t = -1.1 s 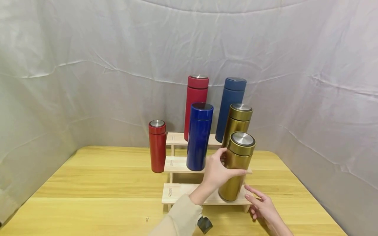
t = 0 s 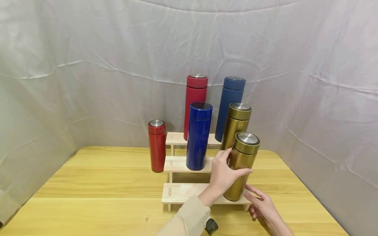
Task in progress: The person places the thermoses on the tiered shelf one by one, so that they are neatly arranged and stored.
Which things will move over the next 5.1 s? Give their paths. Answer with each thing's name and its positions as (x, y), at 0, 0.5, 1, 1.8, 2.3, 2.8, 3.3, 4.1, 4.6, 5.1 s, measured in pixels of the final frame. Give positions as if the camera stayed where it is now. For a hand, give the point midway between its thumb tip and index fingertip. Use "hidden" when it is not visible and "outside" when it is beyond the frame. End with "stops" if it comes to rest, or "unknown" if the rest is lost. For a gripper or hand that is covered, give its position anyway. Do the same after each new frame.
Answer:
left hand: (243, 158) (241, 157) (231, 157) (212, 162) (194, 158) (171, 145) (159, 139) (155, 136) (156, 136) (158, 137)

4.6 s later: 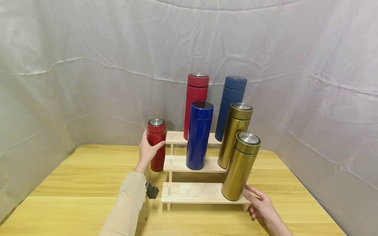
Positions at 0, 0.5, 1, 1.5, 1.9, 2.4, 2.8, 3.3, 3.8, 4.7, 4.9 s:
glossy red thermos: (157, 145) (156, 145) (155, 146) (152, 146) (150, 143) (149, 142) (151, 144) (155, 147) (165, 153) (186, 162) (190, 163)
left hand: (156, 135) (158, 136) (157, 136) (154, 136) (152, 134) (151, 132) (154, 132) (158, 135) (168, 140) (190, 152) (194, 153)

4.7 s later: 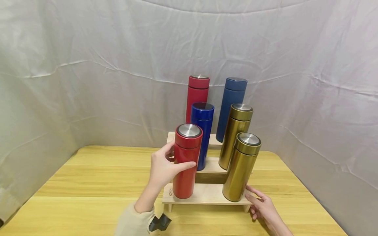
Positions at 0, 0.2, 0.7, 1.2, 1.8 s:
glossy red thermos: (187, 161) (190, 163) (197, 165) (200, 167) (202, 167)
left hand: (191, 152) (195, 153) (202, 156) (205, 157) (207, 158)

